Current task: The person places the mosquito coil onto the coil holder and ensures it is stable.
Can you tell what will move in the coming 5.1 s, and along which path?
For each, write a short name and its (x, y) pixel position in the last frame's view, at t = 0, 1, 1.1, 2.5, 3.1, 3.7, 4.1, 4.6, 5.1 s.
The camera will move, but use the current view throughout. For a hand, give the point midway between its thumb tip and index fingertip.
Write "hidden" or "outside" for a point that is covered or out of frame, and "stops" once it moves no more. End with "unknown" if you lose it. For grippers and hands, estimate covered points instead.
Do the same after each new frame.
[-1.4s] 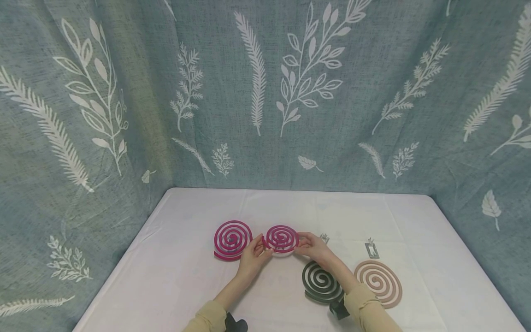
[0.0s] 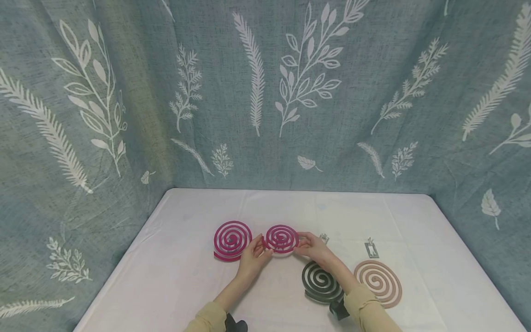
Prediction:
left hand: (257, 241) (256, 240) (256, 240) (256, 240) (255, 243) (254, 249) (259, 251) (280, 257) (294, 269)
right hand: (284, 239) (284, 238) (284, 238) (284, 236) (288, 233) (293, 239) (304, 248) (324, 261) (332, 274)

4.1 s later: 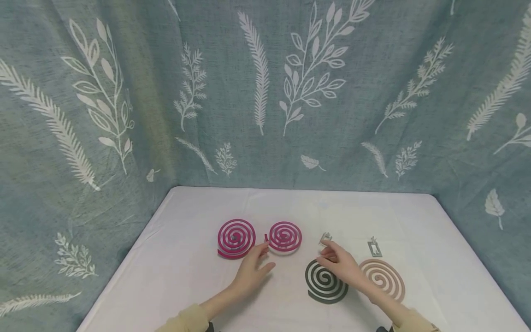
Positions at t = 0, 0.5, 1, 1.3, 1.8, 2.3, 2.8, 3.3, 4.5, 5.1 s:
dark green mosquito coil: (326, 279) (326, 279) (326, 279) (326, 279) (326, 278) (327, 278) (325, 278) (325, 278) (324, 254) (328, 241)
left hand: (262, 249) (283, 255) (297, 267) (299, 269) (299, 267) (300, 267) (299, 267) (300, 267) (296, 243) (300, 237)
right hand: (307, 247) (327, 260) (335, 273) (332, 275) (330, 275) (329, 275) (327, 271) (328, 270) (331, 252) (335, 243)

